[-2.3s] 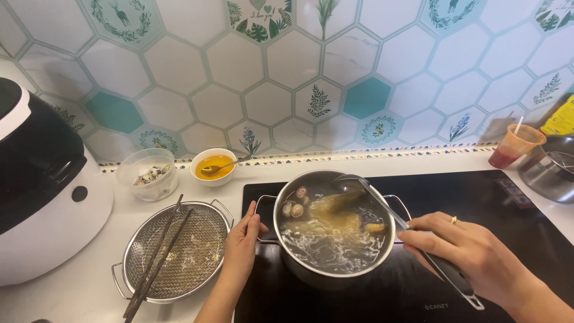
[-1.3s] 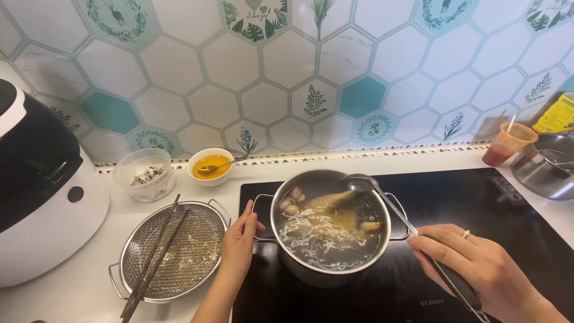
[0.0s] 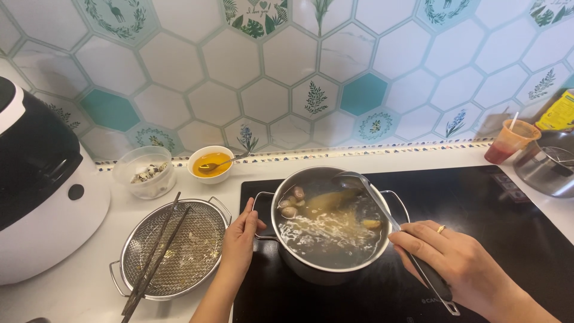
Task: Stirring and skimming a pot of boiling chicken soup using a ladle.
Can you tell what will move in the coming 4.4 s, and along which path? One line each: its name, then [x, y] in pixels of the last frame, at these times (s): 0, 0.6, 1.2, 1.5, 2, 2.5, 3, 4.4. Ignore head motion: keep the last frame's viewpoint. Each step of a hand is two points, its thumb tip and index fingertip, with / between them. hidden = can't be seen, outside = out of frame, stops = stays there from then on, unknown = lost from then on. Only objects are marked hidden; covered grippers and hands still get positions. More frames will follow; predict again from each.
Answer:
steel ladle with black handle: [395, 225] [390, 223] [379, 182] [400, 176] [405, 206] [399, 223] [409, 209] [404, 219]
right hand: [401, 255]/[394, 234] [395, 240]/[389, 223] [399, 183]/[393, 176] [420, 179]/[415, 170] [416, 220]/[414, 207] [418, 224]/[409, 216] [439, 190]/[427, 193] [411, 250]/[403, 230]

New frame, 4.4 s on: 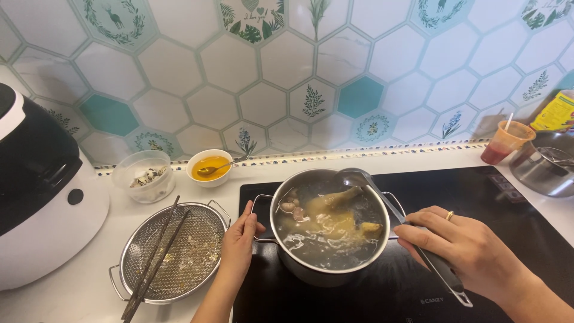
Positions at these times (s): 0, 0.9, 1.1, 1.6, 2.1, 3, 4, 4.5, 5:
steel ladle with black handle: [400, 219] [393, 227] [398, 225] [406, 227] [420, 223] [405, 222] [406, 228] [407, 206] [389, 228]
right hand: [408, 250]/[399, 230] [401, 260]/[392, 241] [404, 252]/[398, 233] [422, 253]/[414, 236] [436, 247]/[424, 234] [420, 246]/[405, 234] [417, 252]/[402, 240] [422, 234]/[408, 216] [402, 258]/[389, 239]

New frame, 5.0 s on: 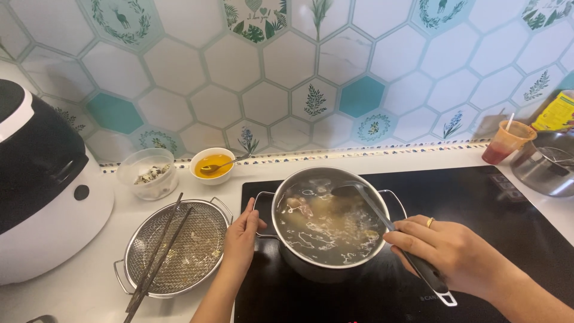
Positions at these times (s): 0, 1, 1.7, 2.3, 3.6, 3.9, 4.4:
steel ladle with black handle: [389, 225] [388, 220] [403, 202] [399, 213] [394, 218] [395, 193] [408, 188]
left hand: [255, 214]/[263, 228] [256, 215]/[263, 229] [256, 216]/[264, 228] [257, 216]/[266, 224] [256, 217]/[253, 206] [256, 209]/[261, 216] [254, 208]/[261, 217]
right hand: [401, 254]/[389, 235] [392, 237]/[384, 217] [416, 211]/[410, 198] [428, 193]/[415, 199] [419, 198]/[410, 200] [416, 180]/[407, 181] [426, 200]/[424, 185]

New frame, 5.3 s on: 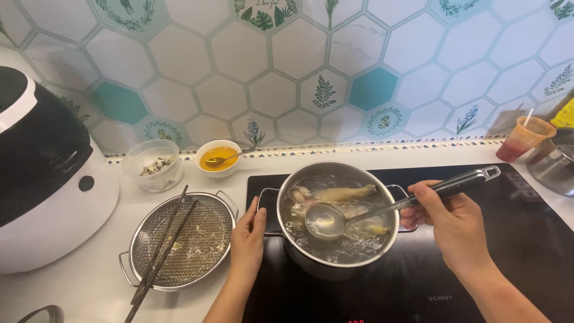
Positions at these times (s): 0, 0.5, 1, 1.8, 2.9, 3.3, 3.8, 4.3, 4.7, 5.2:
steel ladle with black handle: [395, 206] [417, 180] [410, 221] [407, 186] [339, 183] [331, 186] [337, 202] [381, 214] [405, 194] [359, 197]
right hand: [422, 188]/[412, 190] [436, 188]/[431, 175] [424, 226]/[425, 212] [430, 177]/[422, 178] [347, 167]/[350, 167] [334, 170]/[338, 169] [343, 193]/[344, 190] [397, 201]/[389, 200] [426, 172]/[416, 175] [374, 177]/[366, 181]

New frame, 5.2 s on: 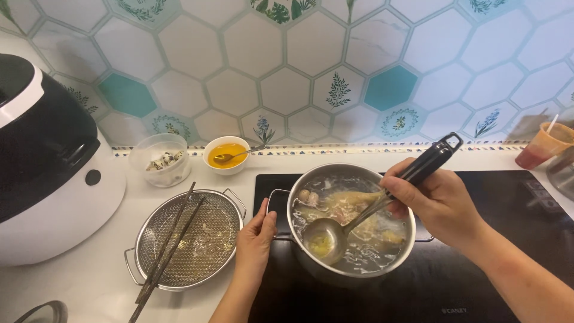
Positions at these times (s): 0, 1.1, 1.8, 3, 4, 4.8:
steel ladle with black handle: [378, 204] [402, 151] [242, 205] [426, 225] [440, 230] [436, 189]
left hand: [274, 216]/[269, 201] [272, 214]/[271, 205] [287, 216]/[293, 217] [271, 217]/[277, 209] stops
right hand: [395, 183]/[386, 186] [422, 127]/[416, 134] [255, 197]/[254, 191] [456, 209]/[445, 207] [457, 250]/[452, 232] [461, 186]/[456, 179]

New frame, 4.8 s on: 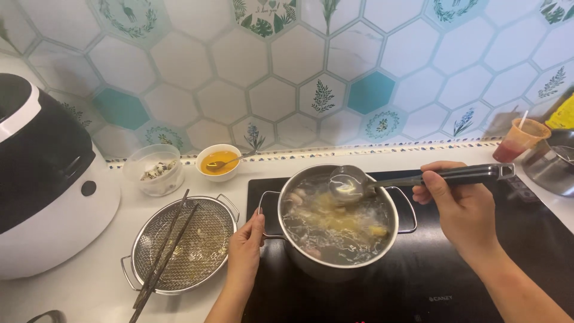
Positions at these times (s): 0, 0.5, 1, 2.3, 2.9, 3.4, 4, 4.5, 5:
steel ladle with black handle: [408, 181] [420, 190] [410, 218] [402, 220] [373, 198] [390, 179] [410, 222] [405, 188] [419, 182]
right hand: [429, 178]/[425, 171] [433, 214]/[432, 196] [433, 206]/[424, 202] [419, 231]/[415, 216] [393, 190]/[385, 187] [404, 197]/[403, 183] [433, 205]/[424, 204] [430, 178]/[422, 175] [431, 201]/[431, 186]

